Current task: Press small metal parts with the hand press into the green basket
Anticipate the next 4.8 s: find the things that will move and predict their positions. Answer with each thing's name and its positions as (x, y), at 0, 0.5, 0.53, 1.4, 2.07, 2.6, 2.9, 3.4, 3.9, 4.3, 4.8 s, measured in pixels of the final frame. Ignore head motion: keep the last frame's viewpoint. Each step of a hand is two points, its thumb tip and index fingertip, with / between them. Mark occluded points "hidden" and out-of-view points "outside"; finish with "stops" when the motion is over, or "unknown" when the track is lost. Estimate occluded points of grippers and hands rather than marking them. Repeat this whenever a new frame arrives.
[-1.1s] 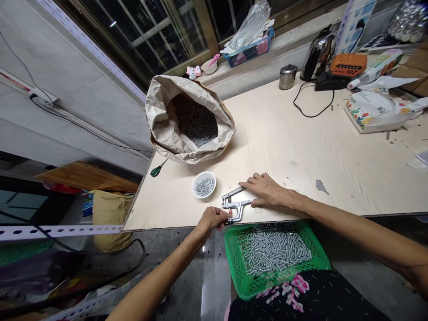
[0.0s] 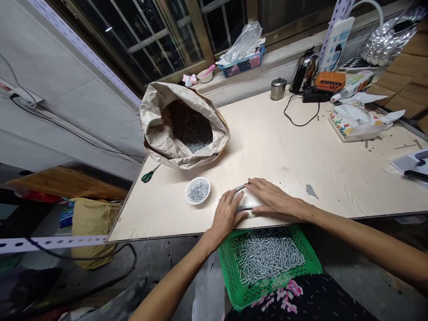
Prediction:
silver hand press pliers: (243, 202) (231, 203) (231, 204) (235, 199) (239, 192) (239, 192) (238, 192) (241, 188) (241, 188) (241, 188) (239, 192)
small metal pin: hidden hidden hidden hidden hidden hidden (196, 187) (220, 195) (212, 200) (194, 194) (226, 201)
left hand: (247, 210)/(245, 193) (255, 221)/(256, 207) (253, 221)/(254, 207) (222, 217)/(221, 220) (204, 188)/(204, 192) (200, 187)/(202, 189) (196, 186)/(198, 188) (223, 195)/(222, 197) (217, 200)/(214, 203) (197, 193)/(196, 192) (228, 198)/(228, 200)
right hand: (251, 206)/(244, 188) (244, 180)/(244, 185) (245, 181)/(244, 185) (249, 199)/(251, 201) (252, 194)/(253, 196) (252, 194)/(254, 197) (252, 194)/(253, 196) (222, 193)/(215, 194) (214, 197)/(214, 201) (203, 182)/(200, 178) (249, 193)/(252, 196)

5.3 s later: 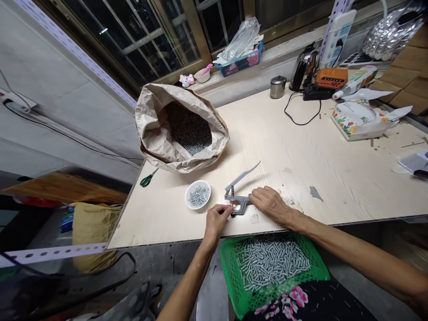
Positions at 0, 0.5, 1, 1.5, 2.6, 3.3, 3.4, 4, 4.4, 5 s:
silver hand press pliers: (239, 198) (240, 206) (241, 209) (243, 209) (242, 209) (237, 206) stops
small metal pin: (233, 209) (236, 219) (238, 224) hidden hidden (230, 218) hidden hidden hidden hidden
left hand: (234, 207)/(233, 209) (241, 220)/(234, 224) (243, 225)/(237, 230) (241, 217)/(237, 216) (230, 207)/(227, 213) (231, 217)/(226, 230) (229, 215)/(223, 226) (201, 201)/(203, 201) (194, 200)/(196, 199) (192, 192)/(195, 192)
right hand: (252, 197)/(253, 202) (251, 208)/(251, 204) (259, 215)/(243, 189) (259, 214)/(244, 194) (260, 211)/(256, 199) (251, 207)/(253, 211) (250, 208)/(252, 211) (250, 208)/(250, 211) (249, 208)/(249, 211) (237, 202)/(233, 200)

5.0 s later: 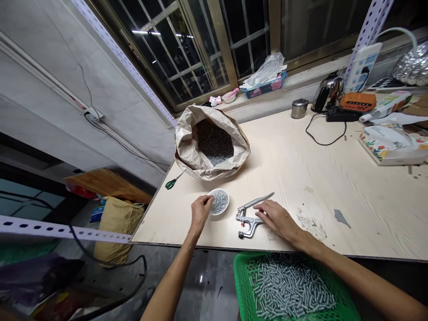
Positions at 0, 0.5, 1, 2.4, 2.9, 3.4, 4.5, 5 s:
silver hand press pliers: (251, 218) (248, 220) (248, 220) (252, 218) (251, 223) (253, 223) (267, 219) (267, 218)
small metal pin: (213, 197) (218, 203) (214, 202) (243, 227) (244, 235) (245, 235) hidden hidden
left hand: (213, 198)/(215, 198) (221, 206)/(221, 204) (214, 203)/(213, 203) (246, 226)/(241, 234) (250, 238)/(240, 242) (253, 239)/(240, 240) (271, 230)/(271, 211) (270, 225)/(269, 221)
right hand: (256, 213)/(252, 210) (220, 201)/(220, 203) (218, 199)/(218, 201) (266, 219)/(269, 226) (265, 224)/(268, 228) (265, 212)/(262, 201) (277, 232)/(269, 211) (275, 223)/(271, 215)

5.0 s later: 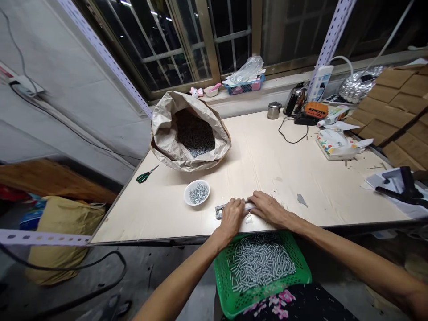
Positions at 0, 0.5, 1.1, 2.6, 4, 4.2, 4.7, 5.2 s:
silver hand press pliers: (245, 207) (233, 208) (232, 207) (224, 200) (232, 203) (232, 202) (232, 209) (234, 209)
small metal pin: hidden hidden hidden (196, 189) (224, 211) (224, 212) (225, 222) (226, 222)
left hand: (248, 212)/(247, 209) (250, 221)/(251, 215) (219, 220)/(216, 225) (198, 188)/(198, 193) (225, 209)/(223, 216) (225, 210)/(222, 216) (231, 221)/(221, 228) (232, 223)/(226, 229)
right hand: (252, 210)/(249, 203) (250, 187)/(248, 188) (247, 208)/(245, 209) (231, 197)/(225, 189) (246, 202)/(248, 207) (247, 201)/(249, 207) (245, 211)/(248, 211) (249, 218)/(239, 193)

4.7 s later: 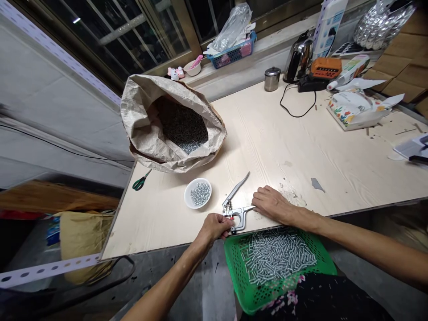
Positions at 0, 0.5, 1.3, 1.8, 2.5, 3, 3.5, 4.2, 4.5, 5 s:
silver hand press pliers: (238, 207) (239, 207) (252, 202) (252, 202) (238, 204) (240, 199) stops
left hand: (239, 221)/(229, 229) (240, 222)/(234, 229) (258, 212)/(255, 189) (258, 201)/(255, 203) (229, 215)/(227, 218) (232, 215)/(233, 214) (230, 215)/(230, 212) (201, 195)/(203, 197) (203, 196)/(204, 199) (196, 195)/(199, 197)
right hand: (253, 207)/(255, 205) (258, 213)/(243, 187) (264, 216)/(256, 195) (257, 199)/(260, 202) (255, 202)/(255, 205) (256, 195)/(257, 199) stops

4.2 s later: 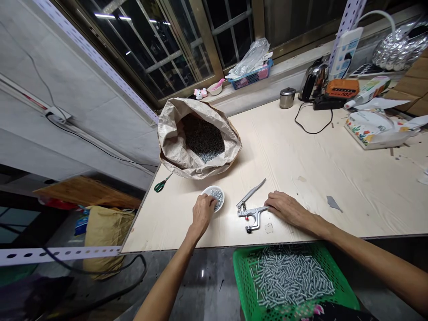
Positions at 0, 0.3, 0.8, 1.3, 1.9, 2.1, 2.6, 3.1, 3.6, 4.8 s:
silver hand press pliers: (253, 209) (252, 208) (252, 208) (253, 208) (254, 211) (255, 212) (256, 211) (255, 214) (256, 217) (264, 211)
small metal pin: hidden hidden hidden (231, 207) (247, 222) (247, 222) (248, 222) (248, 228) (249, 231) hidden
left hand: (215, 201)/(216, 203) (217, 202)/(217, 206) (210, 200)/(213, 203) (232, 206)/(232, 207) (247, 220)/(245, 223) (249, 222)/(247, 225) (252, 221)/(248, 224) (253, 228)/(248, 231) (255, 232)/(249, 237) (268, 213)/(267, 210)
right hand: (268, 205)/(267, 209) (267, 205)/(267, 209) (268, 205)/(268, 209) (267, 206)/(269, 209) (273, 210)/(273, 216) (274, 211)/(273, 218) (273, 209)/(276, 215) (272, 212)/(275, 219) (275, 229)/(262, 196) (270, 210)/(272, 208)

